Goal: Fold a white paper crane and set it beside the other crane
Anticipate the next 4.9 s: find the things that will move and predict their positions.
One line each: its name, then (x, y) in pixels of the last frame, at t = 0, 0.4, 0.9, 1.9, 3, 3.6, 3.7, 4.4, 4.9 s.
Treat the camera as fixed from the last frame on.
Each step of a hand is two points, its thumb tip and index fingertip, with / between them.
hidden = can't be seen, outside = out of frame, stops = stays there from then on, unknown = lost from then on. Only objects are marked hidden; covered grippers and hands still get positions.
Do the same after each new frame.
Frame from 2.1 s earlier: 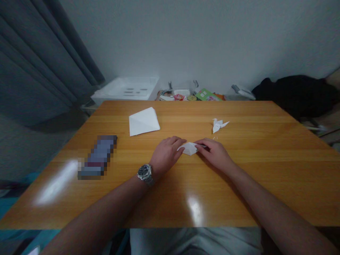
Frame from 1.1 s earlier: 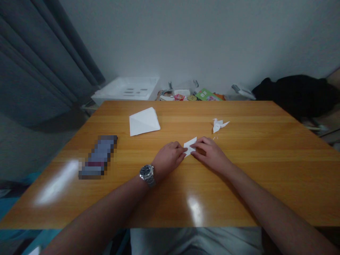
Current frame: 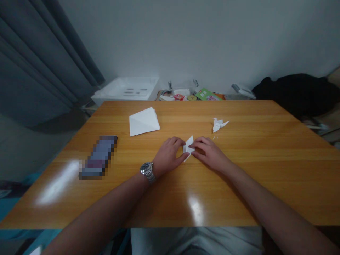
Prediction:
left hand: (188, 154)/(186, 147) (180, 150)/(185, 147) (185, 154)/(187, 146) (187, 157)/(186, 147) (187, 159)/(188, 153) (187, 158)/(188, 154) stops
right hand: (193, 152)/(189, 148) (193, 152)/(188, 149) (192, 151)/(190, 149) (193, 153)/(192, 154) (194, 160)/(192, 160) (194, 159)/(193, 161) (194, 158)/(193, 160) (194, 157)/(193, 159) (193, 161)/(192, 158)

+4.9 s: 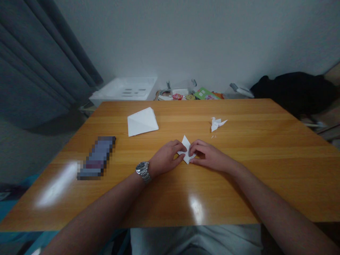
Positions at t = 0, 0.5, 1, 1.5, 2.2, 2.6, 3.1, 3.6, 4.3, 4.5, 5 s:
left hand: (185, 155)/(187, 153) (183, 153)/(187, 153) (188, 158)/(186, 147) (185, 154)/(183, 151) (184, 151)/(182, 152) (183, 148)/(181, 149) (182, 146)/(179, 148) (182, 145)/(181, 141) (183, 140)/(180, 137) (182, 142)/(176, 141) (184, 142)/(184, 141)
right hand: (191, 160)/(191, 157) (192, 158)/(191, 159) (192, 153)/(192, 154) (191, 156)/(187, 152) (191, 150)/(190, 152) (190, 149)/(191, 151) (189, 146)/(192, 148) (189, 146)/(188, 140) (188, 149)/(191, 148) (190, 147)/(190, 146) (186, 142)/(186, 140)

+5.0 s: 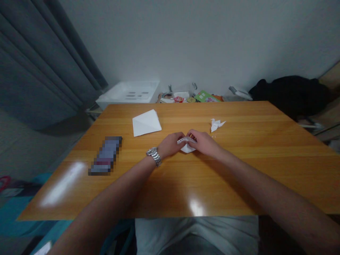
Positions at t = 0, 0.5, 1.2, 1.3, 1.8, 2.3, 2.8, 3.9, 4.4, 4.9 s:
left hand: (186, 142)/(186, 141) (188, 143)/(187, 144) (188, 145)/(188, 141) (189, 146)/(189, 142) (188, 143)/(188, 140) (189, 144)/(189, 145) (186, 143)/(186, 145) (188, 150)/(189, 144) (183, 147)/(189, 144) (183, 140)/(188, 140)
right hand: (188, 142)/(187, 140) (189, 144)/(188, 143) (192, 145)/(190, 143) (193, 145)/(191, 144) (192, 143)/(192, 141) (192, 145)/(192, 145) (193, 144)/(191, 147) (196, 141)/(195, 145) (191, 146)/(190, 149) (191, 145)/(192, 149)

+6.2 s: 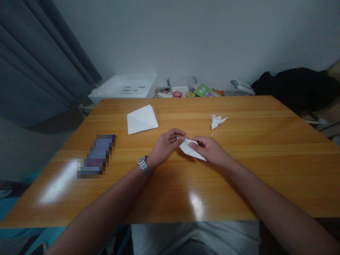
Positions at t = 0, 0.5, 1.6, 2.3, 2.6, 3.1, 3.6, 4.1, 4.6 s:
left hand: (186, 139)/(185, 135) (181, 134)/(184, 133) (180, 138)/(182, 136) (185, 140)/(184, 141) (184, 139)/(183, 141) (186, 141)/(186, 141) stops

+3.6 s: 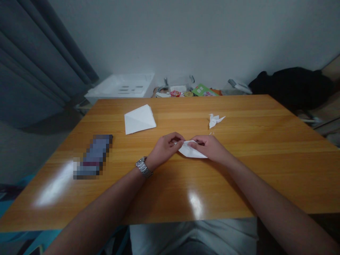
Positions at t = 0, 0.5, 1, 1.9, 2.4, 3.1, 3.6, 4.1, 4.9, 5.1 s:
partly folded white paper: (191, 149) (190, 150) (190, 149) (189, 143) (189, 141) (188, 154) (187, 148) (185, 141) (189, 149) (189, 149)
left hand: (185, 142)/(185, 142) (186, 144)/(185, 144) (186, 142)/(184, 142) (183, 138)/(182, 138) (180, 137)/(179, 135) (188, 147)/(187, 147) (185, 142)/(183, 143) (181, 138)/(176, 139) (187, 145)/(188, 145) (186, 145)/(187, 145)
right hand: (189, 144)/(189, 148) (191, 144)/(189, 148) (193, 143)/(193, 148) (196, 140)/(194, 142) (198, 136)/(196, 139) (195, 142)/(192, 146) (200, 130)/(197, 141) (188, 143)/(186, 141) (190, 144)/(185, 145) (191, 144)/(185, 145)

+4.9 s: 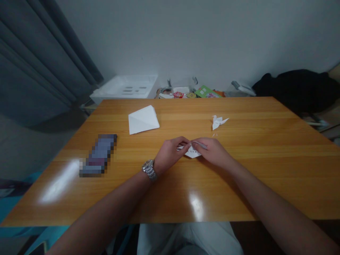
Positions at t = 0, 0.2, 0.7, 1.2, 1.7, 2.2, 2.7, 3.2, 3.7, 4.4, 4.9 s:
partly folded white paper: (192, 150) (192, 150) (191, 147) (192, 145) (190, 144) (189, 143) (189, 143) (188, 145) (188, 149) stops
left hand: (191, 146)/(191, 145) (189, 146)/(190, 146) (187, 143)/(189, 143) (190, 143)/(192, 140) (188, 142)/(189, 137) (188, 140)/(188, 139) (188, 140)/(187, 142) (188, 140)/(186, 144) (189, 143)/(188, 147) (188, 141)/(186, 145) (187, 142)/(185, 144)
right hand: (193, 145)/(188, 146) (194, 145)/(188, 146) (193, 143)/(189, 141) (196, 142)/(190, 139) (194, 144)/(190, 138) (194, 142)/(192, 137) (194, 141)/(193, 140) (193, 142)/(192, 143) (192, 145)/(191, 148) (193, 145)/(191, 149) (194, 145)/(192, 152)

